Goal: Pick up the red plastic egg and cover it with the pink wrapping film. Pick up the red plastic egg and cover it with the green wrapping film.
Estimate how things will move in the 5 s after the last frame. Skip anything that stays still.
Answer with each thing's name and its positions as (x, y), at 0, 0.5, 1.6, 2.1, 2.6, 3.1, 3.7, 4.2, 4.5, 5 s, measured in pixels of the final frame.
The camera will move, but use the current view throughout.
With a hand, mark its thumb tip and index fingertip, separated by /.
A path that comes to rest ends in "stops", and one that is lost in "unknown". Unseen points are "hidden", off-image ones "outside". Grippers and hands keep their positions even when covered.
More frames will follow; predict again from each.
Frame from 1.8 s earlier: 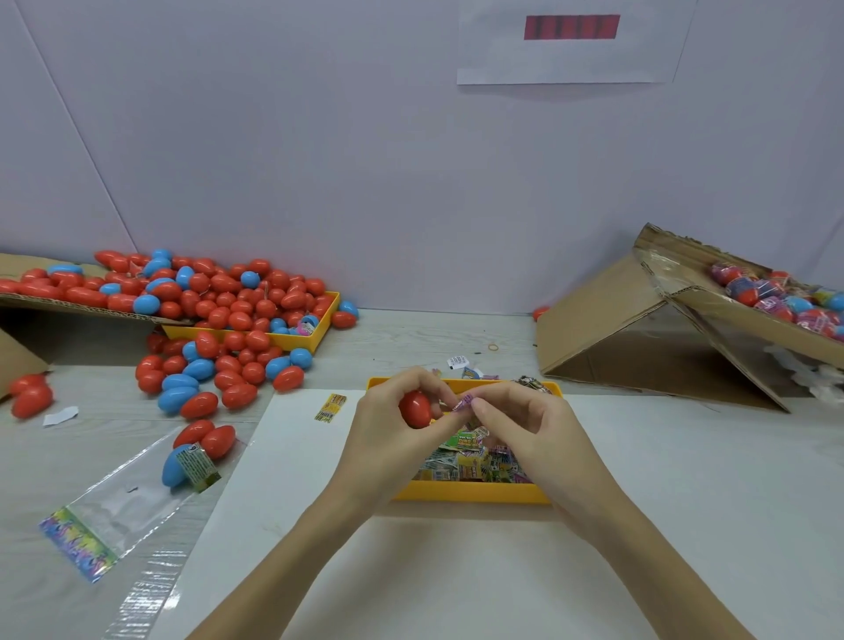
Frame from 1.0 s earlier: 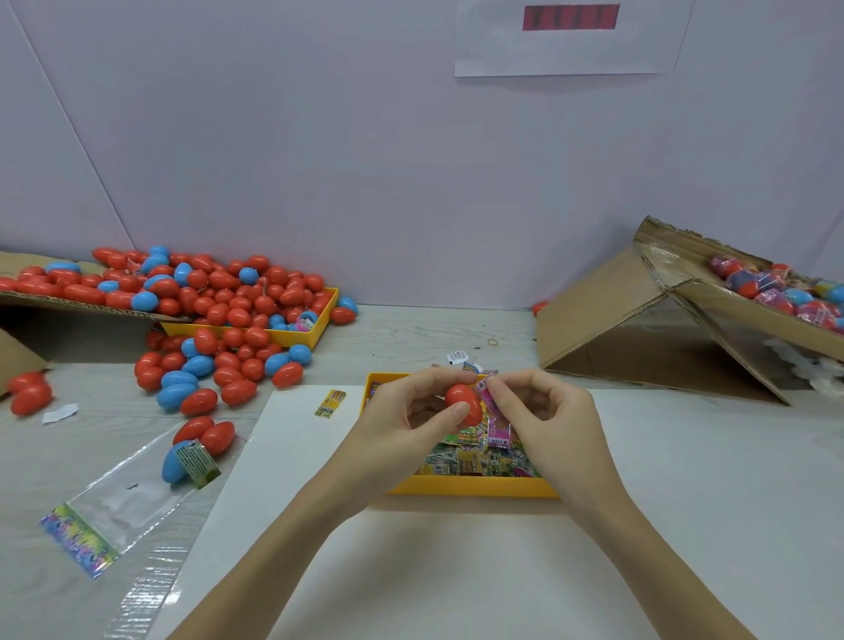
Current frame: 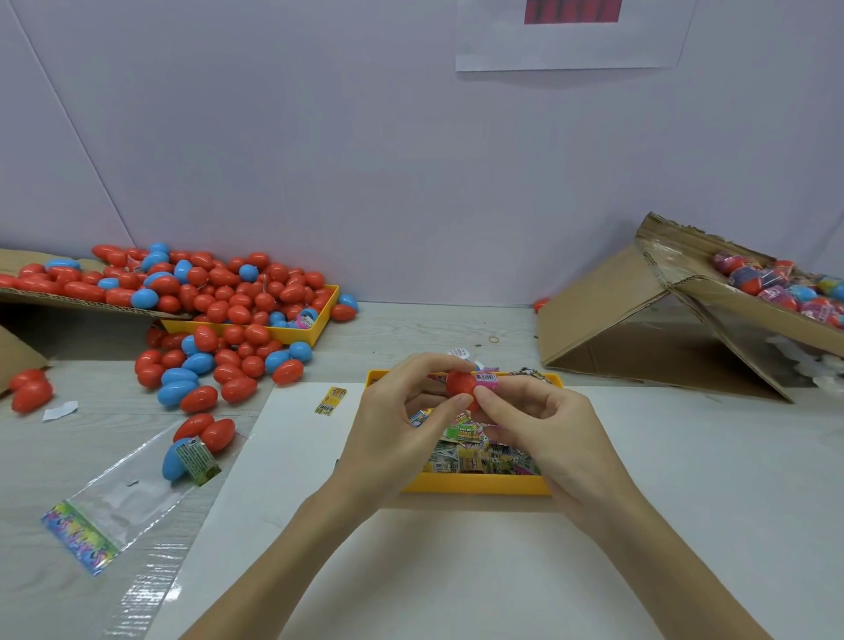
red plastic egg: (462, 385) (462, 381) (469, 394) (471, 397) (693, 231) hidden hidden hidden hidden hidden
pink wrapping film: (485, 381) (484, 385) (483, 399) (477, 401) (704, 236) hidden hidden hidden hidden hidden
red plastic egg: (287, 372) (287, 372) (287, 372) (287, 372) (287, 372) (287, 372) (305, 369) (469, 377) (456, 397) (422, 365)
left hand: (466, 396)/(469, 365) (467, 397)/(468, 347) (460, 404)/(470, 360) (456, 402)/(472, 364) (434, 387)/(433, 382) (389, 374)/(397, 368) (312, 372)/(302, 356) (455, 390)/(464, 342) (459, 409)/(455, 377) (427, 363)/(430, 342)
right hand: (481, 386)/(474, 381) (491, 376)/(473, 372) (482, 389)/(461, 399) (475, 384)/(457, 402) (668, 235)/(605, 243) (518, 367)/(499, 371) (472, 403)/(460, 414) (476, 366)/(438, 382) (454, 397)/(439, 378) (451, 431)/(453, 417)

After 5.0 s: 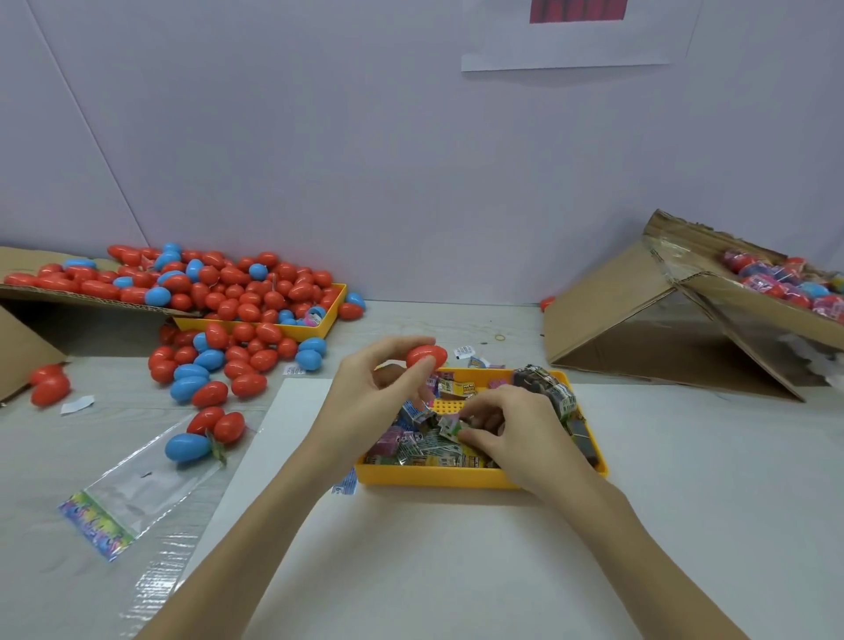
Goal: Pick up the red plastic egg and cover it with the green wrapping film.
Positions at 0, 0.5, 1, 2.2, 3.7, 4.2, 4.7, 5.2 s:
red plastic egg: (426, 358) (437, 384) (454, 398) (445, 392) (466, 397) (481, 389) (466, 379) (668, 213)
green wrapping film: (452, 428) (474, 394) (476, 376) (470, 385) (477, 399) (468, 388) (464, 381) (660, 220)
left hand: (432, 358)/(435, 337) (438, 381)/(453, 368) (454, 402)/(459, 361) (456, 400)/(463, 370) (462, 401)/(469, 361) (466, 396)/(473, 356) (464, 396)/(463, 357) (424, 353)/(422, 331)
right hand: (456, 426)/(458, 412) (476, 389)/(481, 400) (479, 381)/(477, 387) (471, 397)/(470, 389) (470, 385)/(447, 405) (483, 375)/(451, 397) (475, 370)/(448, 388) (652, 260)/(589, 262)

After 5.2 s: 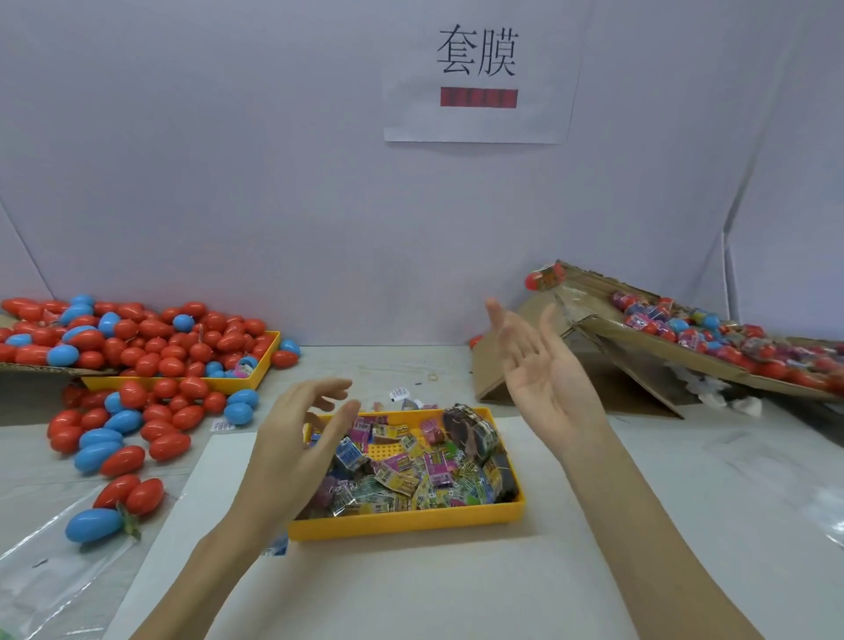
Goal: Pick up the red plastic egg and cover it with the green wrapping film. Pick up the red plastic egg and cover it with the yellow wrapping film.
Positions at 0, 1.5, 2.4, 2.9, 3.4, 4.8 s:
red plastic egg: hidden (387, 439) (343, 419) (369, 434) (385, 449) (382, 426)
yellow wrapping film: hidden hidden (396, 480) (406, 434) (411, 428) (410, 418)
left hand: (353, 403)/(352, 381) (411, 448)/(401, 414) (372, 424)/(367, 389) (366, 413)/(381, 409) (386, 435)/(400, 417) (397, 440)/(389, 401)
right hand: (544, 311)/(498, 311) (410, 418)/(379, 429) (400, 475)/(400, 470) (421, 434)/(412, 436) (419, 419)/(411, 428) (406, 430)/(408, 416)

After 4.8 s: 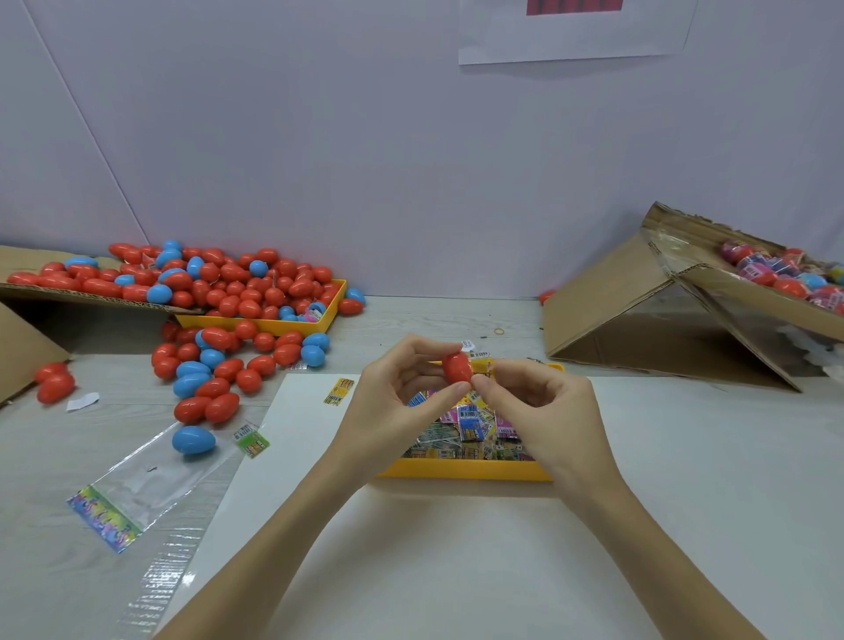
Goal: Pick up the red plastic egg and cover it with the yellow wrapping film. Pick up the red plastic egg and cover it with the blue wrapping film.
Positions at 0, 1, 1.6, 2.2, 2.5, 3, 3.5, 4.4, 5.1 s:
red plastic egg: (458, 369) (460, 372) (465, 369) (461, 376) (469, 384) (669, 237) (824, 239) hidden hidden
yellow wrapping film: (481, 367) (477, 377) (478, 376) (472, 378) (474, 383) (678, 238) hidden hidden hidden
red plastic egg: hidden hidden hidden hidden hidden hidden hidden (388, 354) (434, 376)
left hand: (468, 388)/(460, 348) (458, 388)/(464, 339) (463, 386)/(458, 341) (464, 385)/(459, 345) (459, 387)/(460, 349) (439, 369)/(443, 365) (353, 358)/(349, 348) (414, 363)/(410, 331) (440, 376)/(460, 361)
right hand: (477, 379)/(479, 365) (478, 380)/(462, 380) (486, 370)/(466, 368) (482, 371)/(459, 370) (480, 370)/(455, 387) (673, 250)/(622, 254) (535, 352)/(515, 356) (470, 408)/(452, 400) (472, 401)/(463, 402)

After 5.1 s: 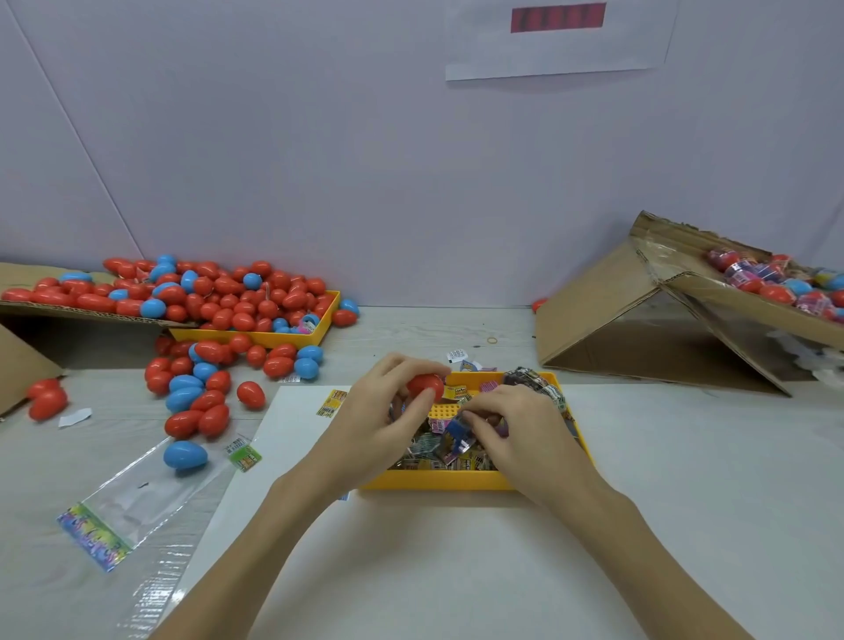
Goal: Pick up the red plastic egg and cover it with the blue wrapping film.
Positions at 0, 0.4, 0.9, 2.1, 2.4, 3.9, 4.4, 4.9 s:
red plastic egg: (425, 387) (416, 388) (411, 403) (457, 396) (467, 403) (454, 401) (459, 403) (456, 393)
blue wrapping film: (459, 426) (468, 415) (458, 388) (494, 384) (488, 383) (471, 392) (477, 393) (471, 382)
left hand: (430, 387)/(450, 371) (424, 388)/(442, 385) (457, 396)/(446, 401) (459, 401)/(471, 366) (466, 414)/(463, 357) (459, 409)/(461, 369) (460, 413)/(464, 374) (456, 406)/(458, 367)
right hand: (463, 411)/(455, 412) (481, 389)/(479, 402) (458, 389)/(451, 385) (490, 372)/(485, 383) (487, 375)/(482, 380) (479, 383)/(487, 390) (485, 381)/(478, 399) (473, 388)/(478, 401)

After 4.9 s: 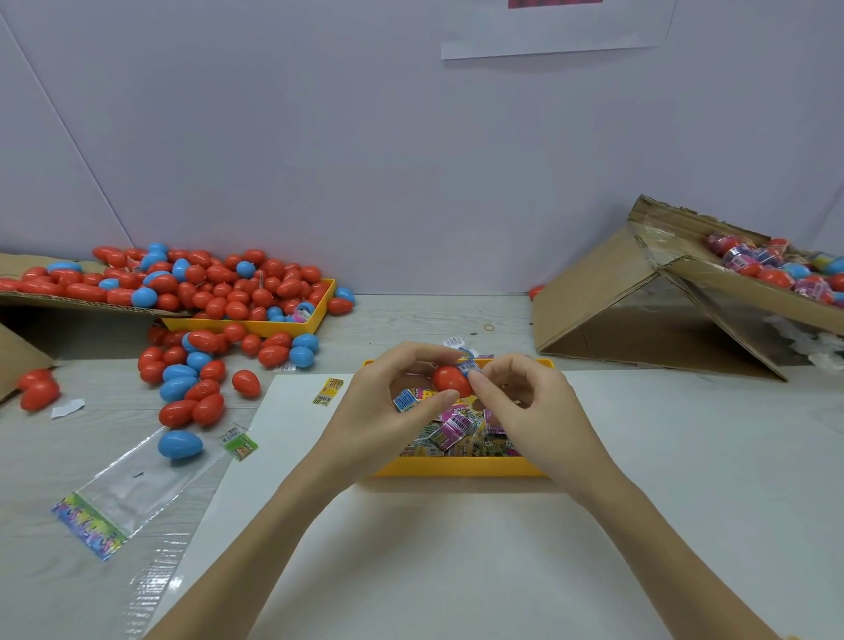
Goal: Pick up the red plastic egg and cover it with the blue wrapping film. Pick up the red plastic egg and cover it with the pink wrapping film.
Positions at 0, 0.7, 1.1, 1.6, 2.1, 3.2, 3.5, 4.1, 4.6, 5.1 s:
red plastic egg: (452, 380) (451, 375) (449, 374) (448, 368) (456, 367) (464, 375) (491, 349) (795, 223) hidden hidden
blue wrapping film: (468, 368) (468, 359) (469, 364) (466, 362) (467, 375) (468, 379) (488, 347) (795, 223) hidden hidden
red plastic egg: (245, 384) (245, 384) (245, 384) (245, 384) (245, 384) (245, 384) (245, 384) (245, 384) (322, 380) (428, 374)
left hand: (453, 392)/(455, 353) (453, 385)/(455, 348) (452, 385)/(452, 347) (454, 383)/(447, 336) (450, 382)/(447, 339) (446, 383)/(455, 349) (435, 372)/(444, 335) (369, 354)/(369, 338) (289, 375)/(281, 357) (448, 390)/(441, 337)
right hand: (470, 374)/(475, 387) (473, 367)/(466, 365) (484, 361)/(474, 371) (472, 373)/(476, 359) (472, 366)/(447, 372) (469, 363)/(443, 375) (496, 336)/(470, 360) (532, 328)/(515, 318) (470, 382)/(453, 384) (463, 357)/(437, 359)

